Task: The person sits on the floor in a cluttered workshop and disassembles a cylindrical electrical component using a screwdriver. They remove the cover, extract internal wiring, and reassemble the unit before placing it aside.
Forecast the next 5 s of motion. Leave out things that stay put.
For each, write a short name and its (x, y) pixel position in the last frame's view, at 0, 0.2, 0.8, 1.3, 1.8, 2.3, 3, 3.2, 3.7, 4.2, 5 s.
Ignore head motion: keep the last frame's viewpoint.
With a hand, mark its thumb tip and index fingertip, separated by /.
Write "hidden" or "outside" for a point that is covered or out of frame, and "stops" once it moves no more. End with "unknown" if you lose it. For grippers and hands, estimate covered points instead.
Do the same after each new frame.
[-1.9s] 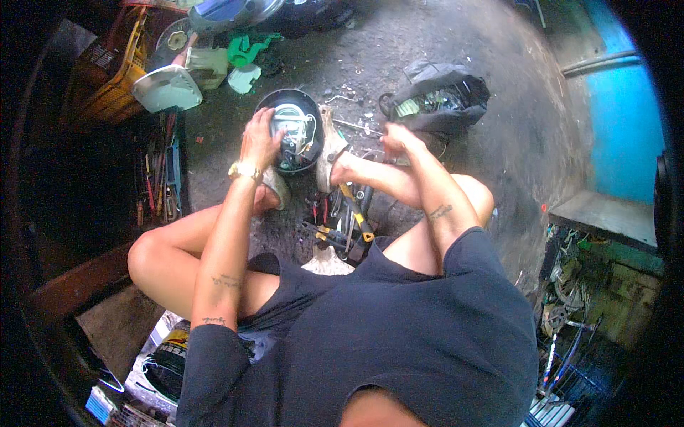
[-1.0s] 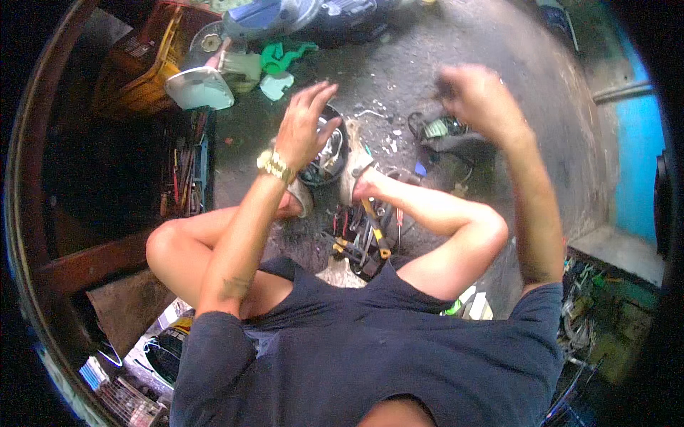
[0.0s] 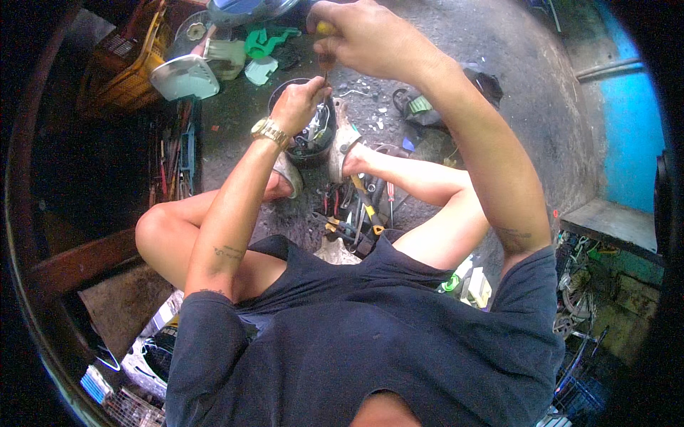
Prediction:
yellow and black screwdriver: (326, 58) (326, 59) (324, 58) (323, 59) (324, 61) (332, 58) (327, 62) (328, 57) (327, 65) (379, 10) (297, 44)
left hand: (327, 90)/(322, 89) (329, 91)/(322, 90) (325, 90)/(320, 89) (327, 90)/(321, 89) (335, 87)/(330, 86) (336, 86)/(332, 77) (341, 86)/(336, 78) (335, 87)/(330, 80) (327, 102)/(323, 87) (323, 99)/(325, 96) (296, 85)/(298, 68)
right hand: (325, 38)/(327, 28) (326, 38)/(328, 28) (324, 36)/(327, 27) (324, 35)/(329, 25) (322, 61)/(307, 35) (337, 62)/(325, 32) (333, 64)/(325, 39) (316, 57)/(317, 24) (334, 55)/(330, 36) outside (324, 11)/(311, 3)

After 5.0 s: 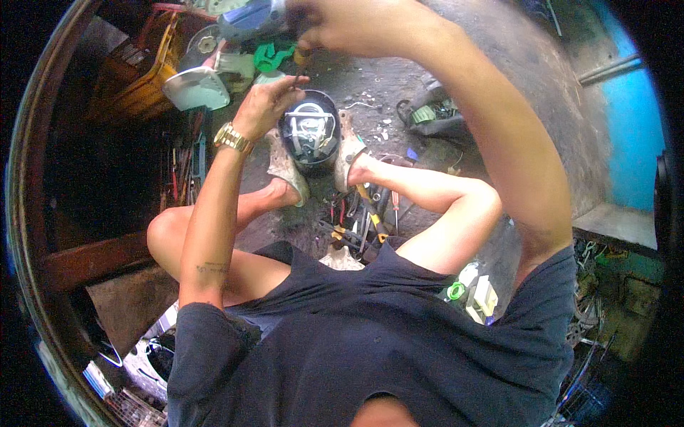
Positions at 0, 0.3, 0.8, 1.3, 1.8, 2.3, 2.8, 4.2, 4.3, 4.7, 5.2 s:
yellow and black screwdriver: (300, 59) (273, 77) (261, 83) (264, 75) (255, 69) (264, 71) (258, 81) (204, 52) (186, 46) (140, 75) (221, 67)
thin metal bracket strip: (309, 115) (309, 115) (309, 115) (309, 115) (309, 115) (309, 115) (309, 115) (307, 116) (310, 114) (424, 58) hidden
left hand: (302, 97)/(304, 81) (291, 98)/(289, 96) (291, 101)/(290, 99) (293, 96)/(292, 91) (295, 88)/(288, 87) (288, 92)/(284, 91) (294, 91)/(289, 86) (252, 69)/(251, 67) (234, 65)/(234, 62) (200, 77)/(199, 71) (271, 91)/(276, 90)
right hand: (322, 28)/(311, 21) (277, 56)/(270, 51) (269, 68)/(257, 57) (266, 68)/(259, 54) (255, 73)/(244, 48) (266, 62)/(257, 40) (263, 79)/(248, 58) (317, 113)/(319, 108) (318, 119)/(320, 112) (414, 79)/(421, 78) (409, 111)/(410, 98)

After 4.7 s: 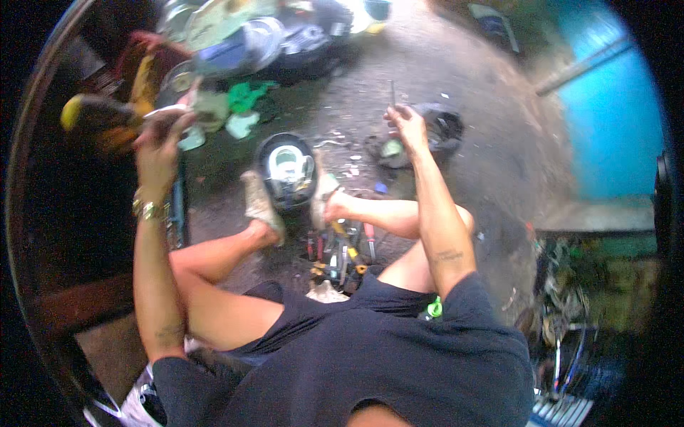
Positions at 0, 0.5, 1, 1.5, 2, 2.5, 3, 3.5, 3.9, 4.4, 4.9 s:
yellow and black screwdriver: (130, 114) (222, 116) (307, 128) (386, 197) (379, 217) (349, 249) (344, 243) (328, 253) stops
black cylindrical appliance housing: (289, 171) (289, 171) (289, 171) (289, 171) (289, 171) (283, 177) (283, 176) (271, 171) (272, 169) (273, 176) (272, 183)
U-shaped metal heating element: (287, 164) (287, 164) (287, 164) (287, 164) (286, 182) (275, 179) (280, 175) (264, 170) (264, 168) (263, 176) (261, 183)
yellow and black pliers: (325, 274) (325, 274) (325, 274) (325, 274) (325, 274) (325, 274) (325, 274) (325, 274) (323, 276) (321, 276) (314, 246)
left hand: (187, 120)/(186, 114) (259, 138)/(262, 136) (291, 156)/(295, 142) (279, 154)/(280, 147) (294, 185)/(282, 176) (275, 162)/(262, 166) (283, 157)/(270, 158) (250, 149)/(249, 161) (250, 146)/(250, 158) (247, 157)/(252, 168) (248, 165)/(253, 173)
right hand: (383, 118)/(388, 115) (383, 150)/(382, 137) (296, 140)/(311, 63) (378, 189)/(398, 154) (356, 219)/(364, 200) (346, 260)/(347, 249) (346, 251)/(341, 245) (338, 242)/(341, 236) (317, 274)/(319, 274) (316, 276)/(319, 275) (317, 264)/(317, 253)

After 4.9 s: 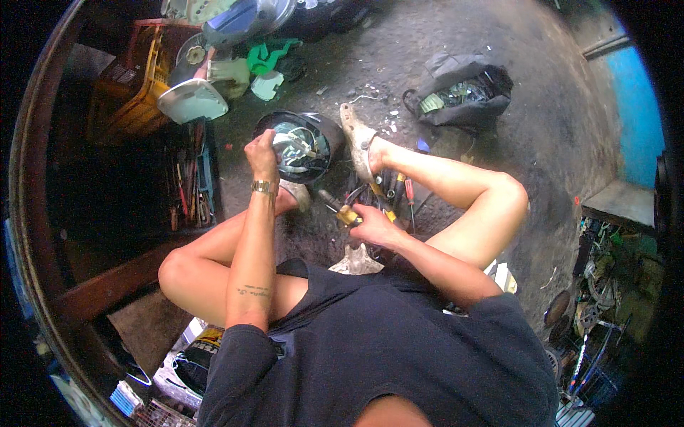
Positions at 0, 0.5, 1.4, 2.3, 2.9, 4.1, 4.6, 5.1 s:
U-shaped metal heating element: (287, 146) (294, 153) (299, 155) (291, 147) (291, 152) (293, 151) (290, 155) (308, 144)
yellow and black pliers: (345, 213) (340, 193) (334, 180) (328, 209) (321, 187) (323, 190) (318, 188) (354, 174)
left hand: (272, 129)/(278, 136) (278, 135)/(284, 142) (283, 136)/(288, 143) (278, 126)/(284, 143) (294, 136)/(285, 141) (297, 141)/(292, 144) (287, 141)/(287, 152) (322, 142)/(311, 141)
right hand: (350, 232)/(351, 219) (344, 220)/(335, 203) (328, 198)/(339, 194) (324, 229)/(318, 213) (330, 204)/(309, 185) (325, 196)/(308, 200) (309, 196)/(307, 202) (370, 181)/(370, 161)

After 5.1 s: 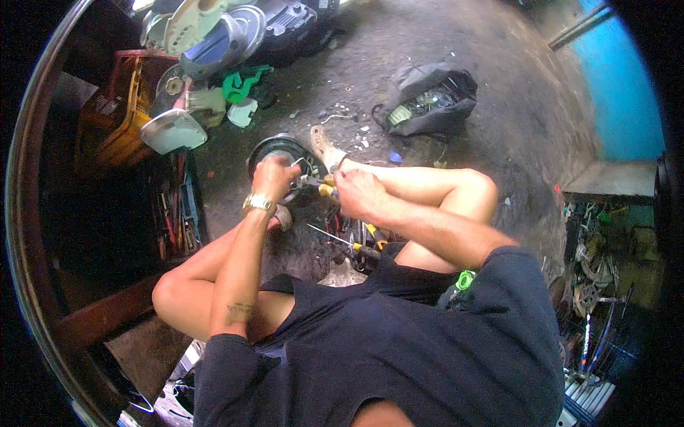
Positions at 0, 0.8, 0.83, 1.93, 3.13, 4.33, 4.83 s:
black cylindrical appliance housing: (285, 169) (274, 155) (276, 156) (276, 140) (295, 157) (279, 152) (279, 152)
U-shaped metal heating element: (282, 167) (264, 164) (266, 162) (267, 144) (293, 169) (265, 200) (258, 202)
yellow and black pliers: (326, 189) (304, 200) (306, 199) (285, 201) (312, 212) (310, 207) (302, 236)
left hand: (295, 164)/(286, 163) (257, 152)/(258, 164) (260, 150)/(259, 162) (273, 131)/(265, 142) (306, 159)/(287, 163) (258, 180)/(259, 191) (245, 174)/(249, 187)
right hand: (345, 195)/(342, 177) (299, 223)/(297, 217) (304, 223)/(301, 218) (289, 214)/(278, 213) (328, 227)/(327, 213) (310, 224)/(310, 207) (298, 250)/(309, 255)

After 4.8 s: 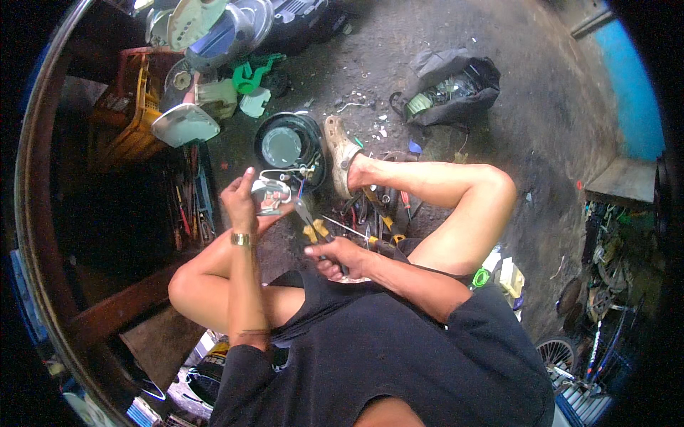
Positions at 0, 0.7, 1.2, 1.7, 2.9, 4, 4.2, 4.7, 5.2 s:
U-shaped metal heating element: (269, 196) (260, 203) (270, 200) (276, 196) (264, 213) (174, 247) (140, 301) (217, 297) hidden
yellow and black pliers: (315, 231) (317, 213) (308, 205) (304, 214) (317, 215) (348, 221) (371, 220) (366, 218) (351, 204)
left hand: (256, 168)/(261, 181) (251, 170)/(251, 191) (263, 171)/(254, 189) (249, 177)/(255, 182) (240, 200)/(241, 207) (153, 255)/(156, 249) (135, 302)/(131, 297) (196, 302)/(195, 304) (196, 269)/(199, 240)
right hand: (310, 245)/(321, 250) (319, 237)/(317, 219) (315, 223)/(316, 189) (293, 235)/(297, 242) (319, 235)/(325, 235) (347, 235)/(351, 225) (372, 230)/(374, 225) (369, 230)/(370, 220) (350, 219)/(360, 211)

